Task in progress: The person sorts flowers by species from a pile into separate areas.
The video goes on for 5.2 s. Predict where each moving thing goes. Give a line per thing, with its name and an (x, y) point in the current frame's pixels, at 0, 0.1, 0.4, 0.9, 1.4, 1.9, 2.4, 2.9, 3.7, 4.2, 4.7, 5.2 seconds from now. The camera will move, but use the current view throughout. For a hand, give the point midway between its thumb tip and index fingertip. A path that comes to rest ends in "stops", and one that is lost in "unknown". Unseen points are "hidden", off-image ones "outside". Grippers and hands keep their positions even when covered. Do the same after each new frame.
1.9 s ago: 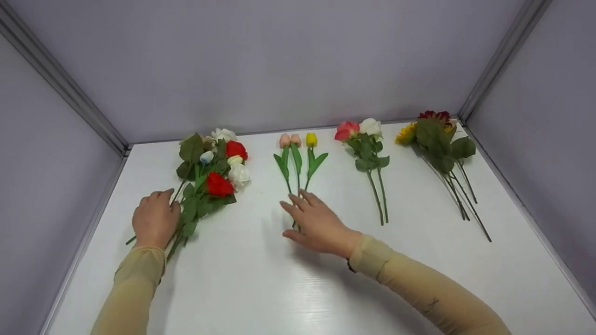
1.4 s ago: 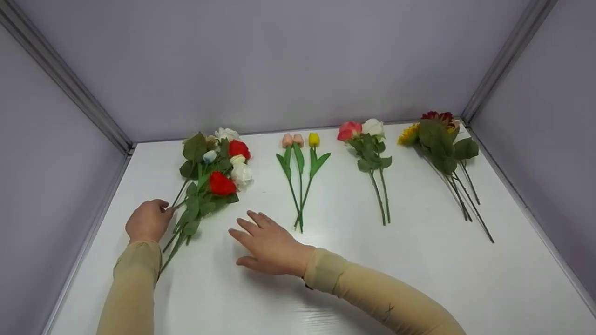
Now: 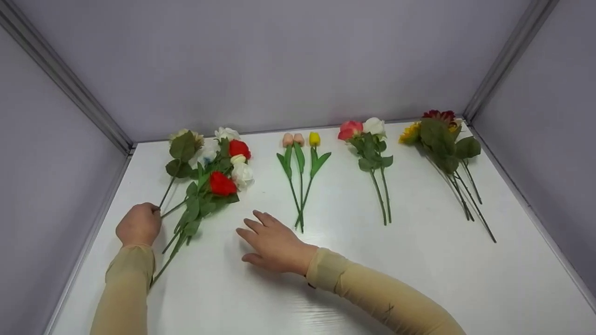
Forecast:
cream sunflower: (179, 167) (175, 167) (168, 162) (201, 140) (293, 150) (320, 168) (326, 167) (335, 160) (391, 146) (422, 141) (421, 153) (417, 158)
left hand: (162, 211) (159, 211) (156, 207) (193, 186) (282, 198) (315, 215) (320, 223) (333, 223) (370, 246) (388, 268) (390, 273) unknown

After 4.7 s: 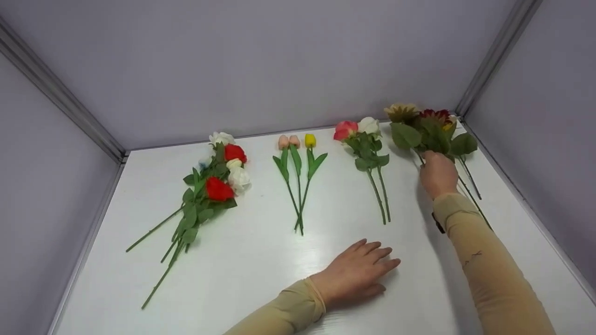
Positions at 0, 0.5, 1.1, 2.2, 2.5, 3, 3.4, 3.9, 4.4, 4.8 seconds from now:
right hand: (423, 161) (420, 167) (417, 171) (422, 171) (420, 162) (359, 170) (288, 217) (230, 254) (234, 255) (242, 246)

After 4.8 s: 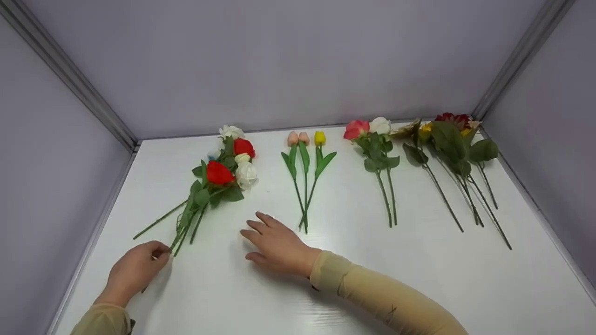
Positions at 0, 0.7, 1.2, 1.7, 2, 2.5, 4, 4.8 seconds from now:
red rose: (193, 212) (260, 174) (338, 171) (344, 173) (340, 174) (359, 163) (372, 168) (372, 168)
left hand: (173, 251) (262, 217) (335, 211) (343, 228) (344, 230) (356, 234) (369, 258) (315, 220)
right hand: (246, 241) (310, 187) (338, 174) (343, 177) (339, 183) (357, 173) (376, 179) (354, 174)

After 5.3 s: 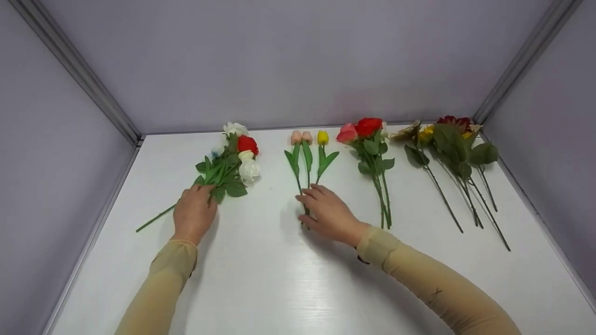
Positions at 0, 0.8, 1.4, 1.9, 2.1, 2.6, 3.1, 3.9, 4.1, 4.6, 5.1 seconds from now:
blue and white tulip: (207, 181) (206, 182) (204, 181) (193, 177) (196, 172) (244, 165) (310, 168) (326, 170) (324, 170) (318, 167) (317, 170)
left hand: (218, 191) (201, 202) (193, 202) (185, 197) (191, 194) (242, 189) (308, 197) (326, 219) (326, 218) (320, 200) (318, 199)
right hand: (298, 205) (243, 238) (252, 235) (262, 225) (270, 218) (297, 190) (310, 178) (323, 174) (322, 173) (331, 173) (333, 186)

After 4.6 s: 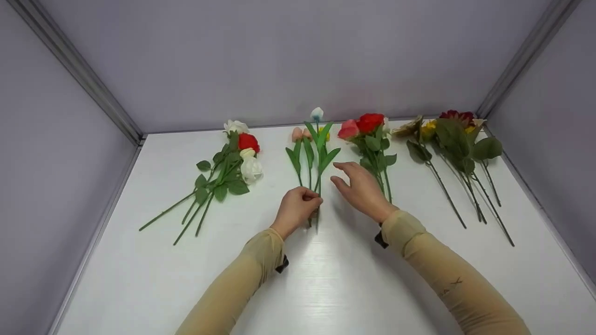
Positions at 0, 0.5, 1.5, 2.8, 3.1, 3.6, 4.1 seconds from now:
cream tulip: (217, 185) (217, 185) (217, 185) (217, 185) (217, 184) (209, 177) (261, 162)
left hand: (322, 198) (320, 197) (280, 189) (199, 209) (197, 208) (197, 198) (257, 191)
right hand: (332, 170) (334, 183) (324, 190) (239, 228) (245, 227) (264, 215) (300, 183)

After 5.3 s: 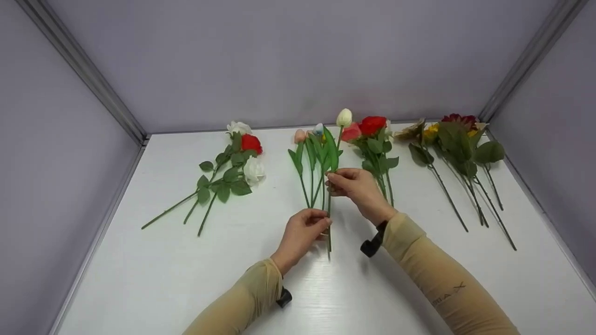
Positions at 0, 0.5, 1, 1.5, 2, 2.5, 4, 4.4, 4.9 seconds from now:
cream tulip: (332, 172) (314, 175) (293, 174) stops
white rose: (210, 186) (210, 186) (210, 186) (210, 186) (210, 186) (210, 186) (201, 180) (205, 168) (293, 151)
left hand: (330, 216) (317, 207) (301, 191) (303, 194) (299, 193) (244, 186) (153, 211) (165, 199) (263, 194)
right hand: (327, 175) (322, 177) (322, 189) (323, 197) (321, 199) (313, 202) (268, 222) (284, 209) (311, 184)

